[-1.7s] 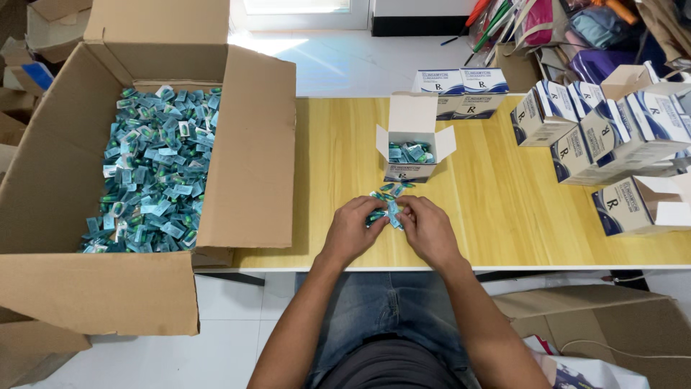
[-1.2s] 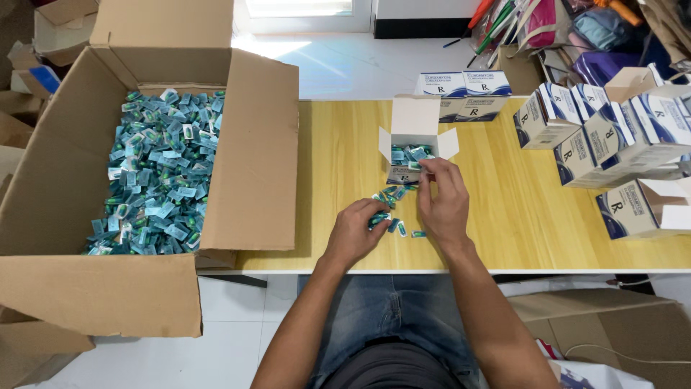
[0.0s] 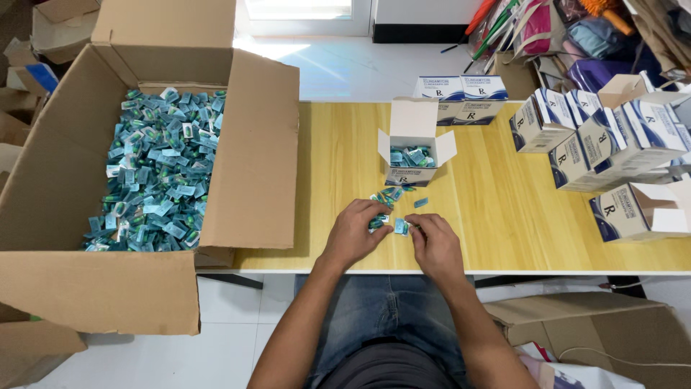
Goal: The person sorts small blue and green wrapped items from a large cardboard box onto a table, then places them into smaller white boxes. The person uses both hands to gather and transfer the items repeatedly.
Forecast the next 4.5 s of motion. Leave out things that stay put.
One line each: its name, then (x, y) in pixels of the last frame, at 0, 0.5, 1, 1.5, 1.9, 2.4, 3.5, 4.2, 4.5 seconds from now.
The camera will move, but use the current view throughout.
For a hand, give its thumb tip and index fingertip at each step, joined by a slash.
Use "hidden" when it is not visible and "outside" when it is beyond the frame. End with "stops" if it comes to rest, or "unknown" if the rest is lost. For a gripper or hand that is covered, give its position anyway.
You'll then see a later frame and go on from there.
right hand: (411, 228)/(409, 218) (412, 229)/(411, 219) (411, 226)/(412, 216) (409, 182)/(409, 168) (415, 218)/(403, 205) (410, 218)/(405, 206) (405, 220)/(405, 215) (413, 216)/(412, 206) (412, 217)/(411, 206)

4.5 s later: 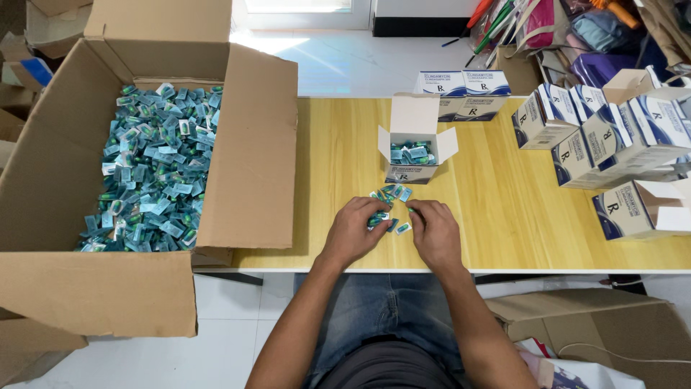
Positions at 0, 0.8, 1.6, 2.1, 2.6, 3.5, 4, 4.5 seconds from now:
handful of blue-green wrapped items: (378, 218) (377, 218) (378, 218) (379, 217) (378, 201) (375, 171) (371, 121) (379, 130)
left hand: (391, 223)/(386, 209) (390, 222)/(386, 209) (387, 222)/(385, 206) (388, 222)/(384, 211) (390, 224)/(385, 218) (389, 149)/(390, 145) (349, 87)/(371, 90) (375, 110)/(381, 82)
right hand: (413, 213)/(411, 202) (437, 161)/(439, 151) (394, 223)/(399, 205) (405, 216)/(404, 207) (397, 227)/(397, 210) stops

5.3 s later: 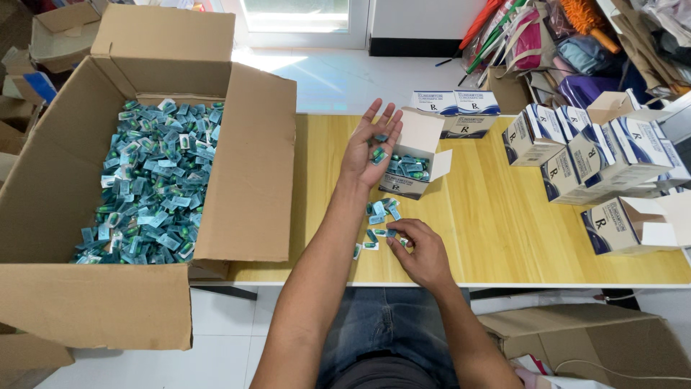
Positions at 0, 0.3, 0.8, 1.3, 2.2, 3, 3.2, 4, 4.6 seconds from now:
small bunch of blue-green wrapped items: (382, 213) (382, 213) (382, 213) (382, 213) (382, 213) hidden hidden (393, 211) (399, 212)
left hand: (381, 130)/(380, 102) (376, 127)/(382, 105) (360, 112)/(380, 109) (358, 111)/(378, 116) (377, 116)/(398, 119) (424, 145)/(426, 142) (421, 167)/(419, 163) (398, 215)/(390, 206) (399, 214)/(390, 219)

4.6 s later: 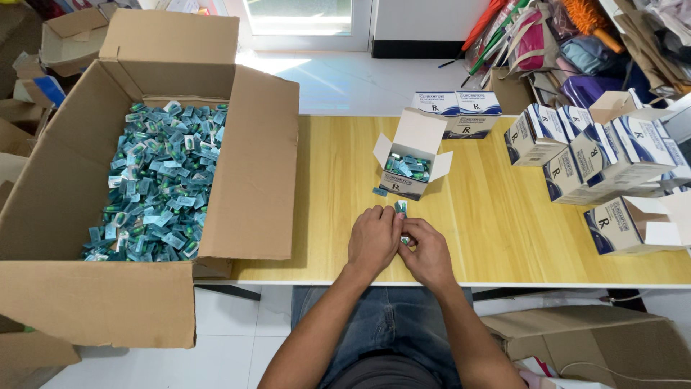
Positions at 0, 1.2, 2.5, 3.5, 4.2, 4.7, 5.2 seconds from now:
left hand: (401, 215)/(392, 221) (397, 217)/(392, 221) (402, 232)/(397, 215) stops
right hand: (397, 243)/(397, 227) (395, 239)/(396, 226) (407, 228)/(407, 213) stops

